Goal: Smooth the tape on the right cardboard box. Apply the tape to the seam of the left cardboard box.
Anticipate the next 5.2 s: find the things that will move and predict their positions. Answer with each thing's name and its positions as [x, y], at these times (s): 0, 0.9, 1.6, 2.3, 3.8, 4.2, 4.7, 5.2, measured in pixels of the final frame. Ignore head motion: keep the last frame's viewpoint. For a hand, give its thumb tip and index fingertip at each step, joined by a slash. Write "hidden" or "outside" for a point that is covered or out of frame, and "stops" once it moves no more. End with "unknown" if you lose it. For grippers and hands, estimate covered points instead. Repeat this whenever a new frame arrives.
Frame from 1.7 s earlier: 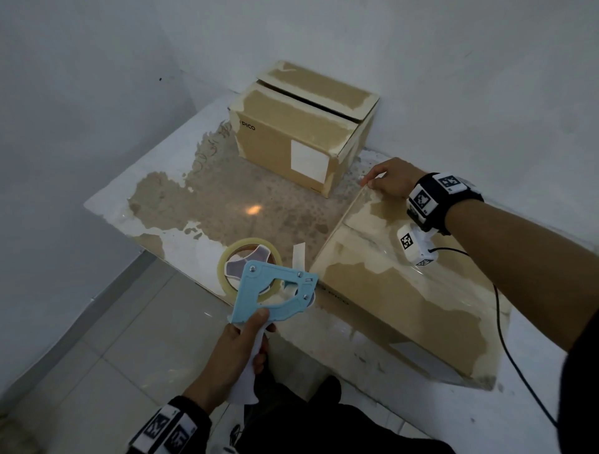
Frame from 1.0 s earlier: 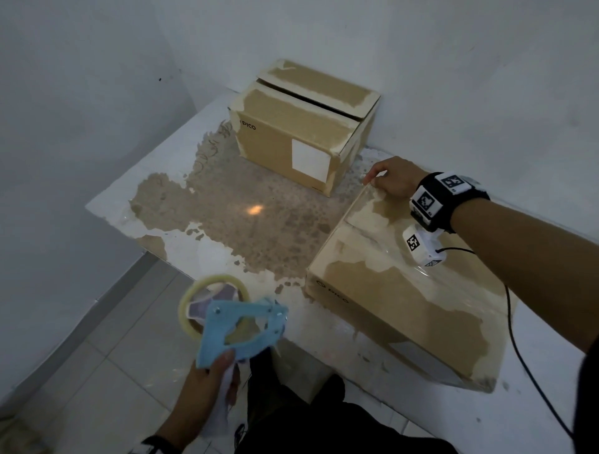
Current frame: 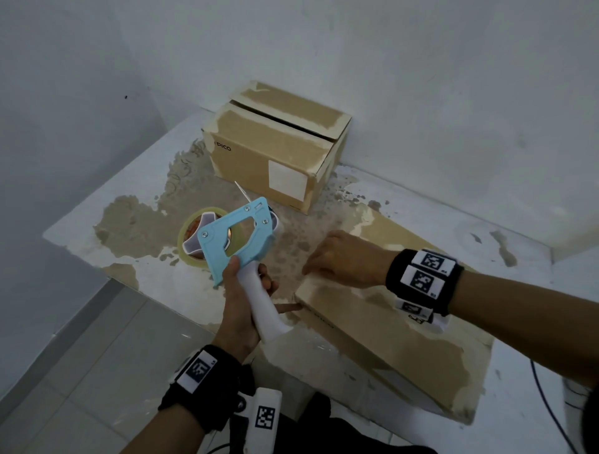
blue tape dispenser with tape roll: [233, 249] [206, 209] [247, 201] [180, 97] [101, 181] [157, 76] [257, 136] [278, 170]
cardboard box with patchy torn top: [393, 318] [407, 295] [423, 248] [423, 203] [426, 216] stops
cardboard box with dark top seam: [277, 144] [277, 144] [277, 144] [277, 144] [241, 230] [242, 239] stops
left hand: [244, 254]/[259, 258] [215, 221]/[226, 225] [247, 213]/[256, 222] [191, 111]/[200, 124] [97, 193]/[111, 191] [129, 131]/[146, 121] [195, 172]/[218, 145] [222, 156]/[234, 167]
right hand: [313, 271]/[301, 272] [295, 303]/[288, 281] [356, 253]/[374, 225] [352, 188]/[369, 165] [255, 287]/[288, 272] [145, 184]/[197, 163] [233, 169]/[231, 167] [260, 198]/[274, 195]

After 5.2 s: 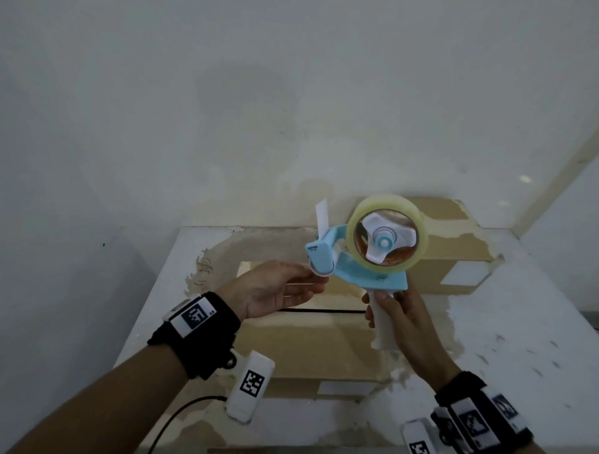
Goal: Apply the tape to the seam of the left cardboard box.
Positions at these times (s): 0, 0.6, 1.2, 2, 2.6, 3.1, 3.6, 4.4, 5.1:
blue tape dispenser with tape roll: [373, 262] [337, 270] [320, 268] [290, 274] [264, 287] [267, 283] [260, 284] [263, 291] [316, 292]
left hand: [317, 269]/[324, 273] [295, 292]/[302, 306] [279, 297]/[291, 312] [228, 289]/[231, 300] [222, 302]/[222, 310] [230, 312]/[228, 324] [225, 316]/[231, 298] [221, 309]/[229, 297] [234, 300]/[243, 295]
right hand: [375, 290]/[373, 282] [342, 304]/[348, 309] [334, 298]/[340, 303] [314, 297]/[316, 299] [293, 300]/[287, 290] [293, 298]/[289, 291] [293, 297]/[292, 300] [292, 305]/[289, 299] [343, 305]/[333, 299]

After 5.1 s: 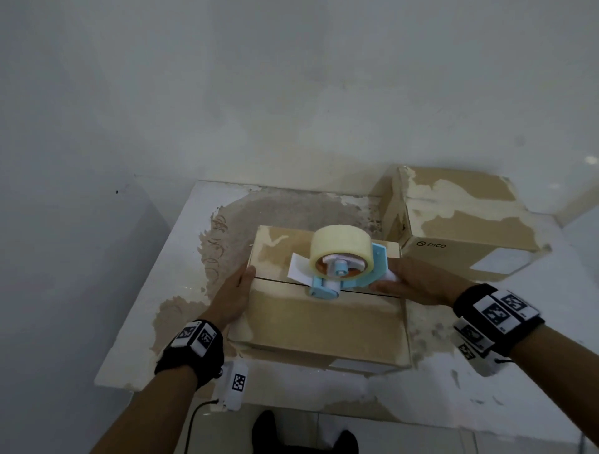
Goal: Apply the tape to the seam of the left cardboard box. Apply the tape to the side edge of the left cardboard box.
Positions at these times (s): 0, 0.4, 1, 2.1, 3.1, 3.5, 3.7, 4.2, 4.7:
blue tape dispenser with tape roll: [341, 267] [354, 271] [407, 280] [460, 300] [450, 316] [487, 312] [494, 311] [459, 259] [452, 264]
left hand: [251, 265]/[260, 260] [286, 284]/[283, 257] [320, 304]/[317, 274] [418, 334]/[391, 280] [416, 334]/[398, 282] [420, 333]/[406, 318] [440, 336]/[407, 321] [338, 293]/[323, 262] [256, 292]/[252, 278]
right hand: [369, 284]/[358, 275] [387, 293]/[381, 285] [438, 297]/[428, 287] [455, 322]/[455, 303] [467, 338]/[473, 331] [480, 341]/[489, 342] [485, 340]/[493, 344] [436, 294]/[429, 289] [421, 294]/[412, 281]

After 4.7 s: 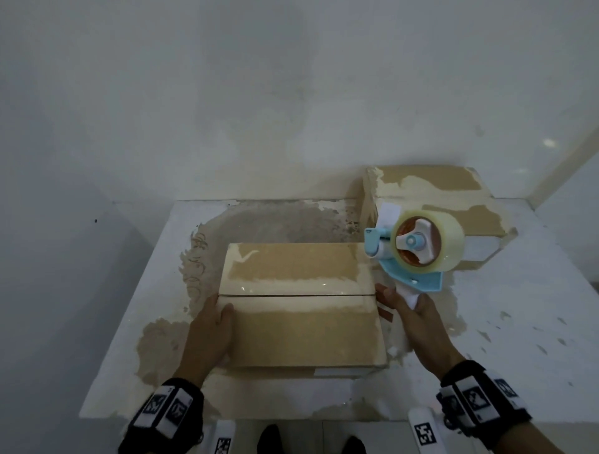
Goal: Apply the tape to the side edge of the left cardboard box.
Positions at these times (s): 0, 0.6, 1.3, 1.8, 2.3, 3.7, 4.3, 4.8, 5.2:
blue tape dispenser with tape roll: [415, 257] [431, 254] [422, 247] [418, 267] [410, 270] [433, 345] [448, 399] [445, 395] [450, 410]
left hand: [228, 306]/[226, 292] [218, 287]/[205, 269] [376, 235]/[372, 242] [370, 237]/[362, 246] [357, 248]/[351, 246] [360, 248]/[359, 251] [360, 251]/[370, 257] [373, 263]/[380, 267] [364, 285]/[372, 285]
right hand: [388, 290]/[379, 279] [405, 288]/[397, 285] [398, 278]/[390, 281] [388, 298]/[386, 308] [384, 298]/[380, 307] [405, 382]/[415, 410] [422, 440]/outside [426, 437]/outside outside

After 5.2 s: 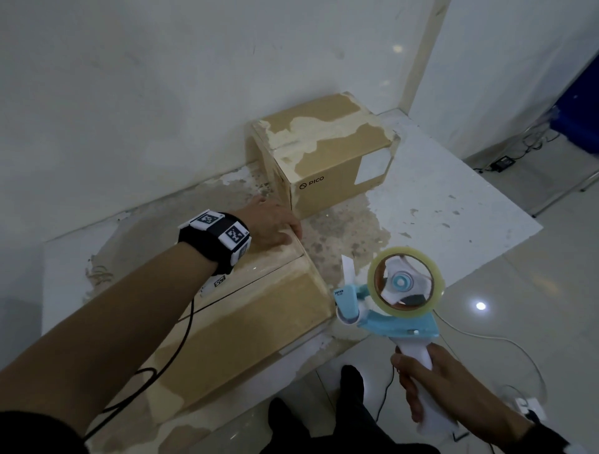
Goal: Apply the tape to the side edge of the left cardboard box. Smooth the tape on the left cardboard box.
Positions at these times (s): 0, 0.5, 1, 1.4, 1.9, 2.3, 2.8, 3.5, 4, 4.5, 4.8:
blue tape dispenser with tape roll: [396, 309] [385, 334] [410, 350] [379, 289] [368, 284] [365, 279] [369, 279] [365, 271] [298, 202] [135, 276] [37, 326]
left hand: [291, 240]/[298, 237] [292, 240]/[301, 237] [291, 241]/[299, 240] [312, 280]/[325, 279] [334, 308]/[344, 308] [341, 319]/[335, 319] [292, 245]/[285, 216] [269, 201]/[260, 215] [300, 251]/[302, 246] [162, 294]/[178, 286] [65, 363]/[77, 336]
right hand: [393, 356]/[417, 397] [390, 384]/[414, 415] [416, 398]/[434, 432] [363, 318]/[353, 323] [351, 306]/[339, 312] [350, 304]/[341, 310] [356, 305]/[349, 308] [354, 302]/[349, 304] [335, 247]/[330, 250] [221, 237]/[218, 264] [116, 255]/[116, 273]

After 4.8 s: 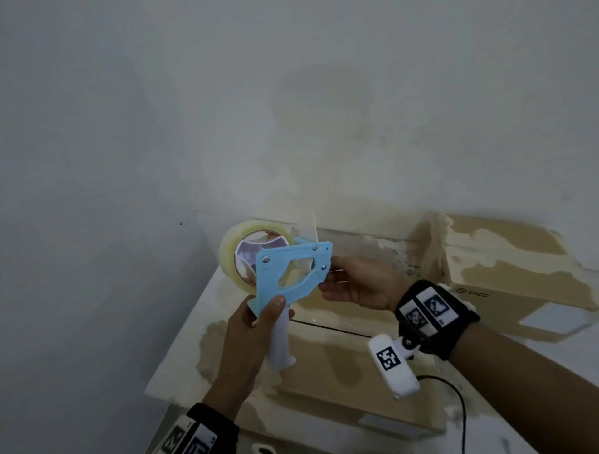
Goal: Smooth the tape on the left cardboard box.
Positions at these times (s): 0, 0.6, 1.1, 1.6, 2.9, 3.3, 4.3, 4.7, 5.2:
blue tape dispenser with tape roll: [276, 273] [233, 261] [242, 297] [249, 296] [248, 301] [246, 300] [207, 400] [212, 442] outside
left hand: [282, 305]/[280, 292] [239, 274]/[246, 294] [245, 308]/[261, 328] [254, 298]/[271, 316] [253, 301]/[269, 316] [252, 301]/[268, 316] [208, 413]/[236, 425] outside outside
right hand: [321, 258]/[313, 269] [274, 248]/[275, 260] [286, 265]/[290, 270] [286, 267]/[293, 271] [293, 263]/[285, 270] [293, 267]/[286, 275] stops

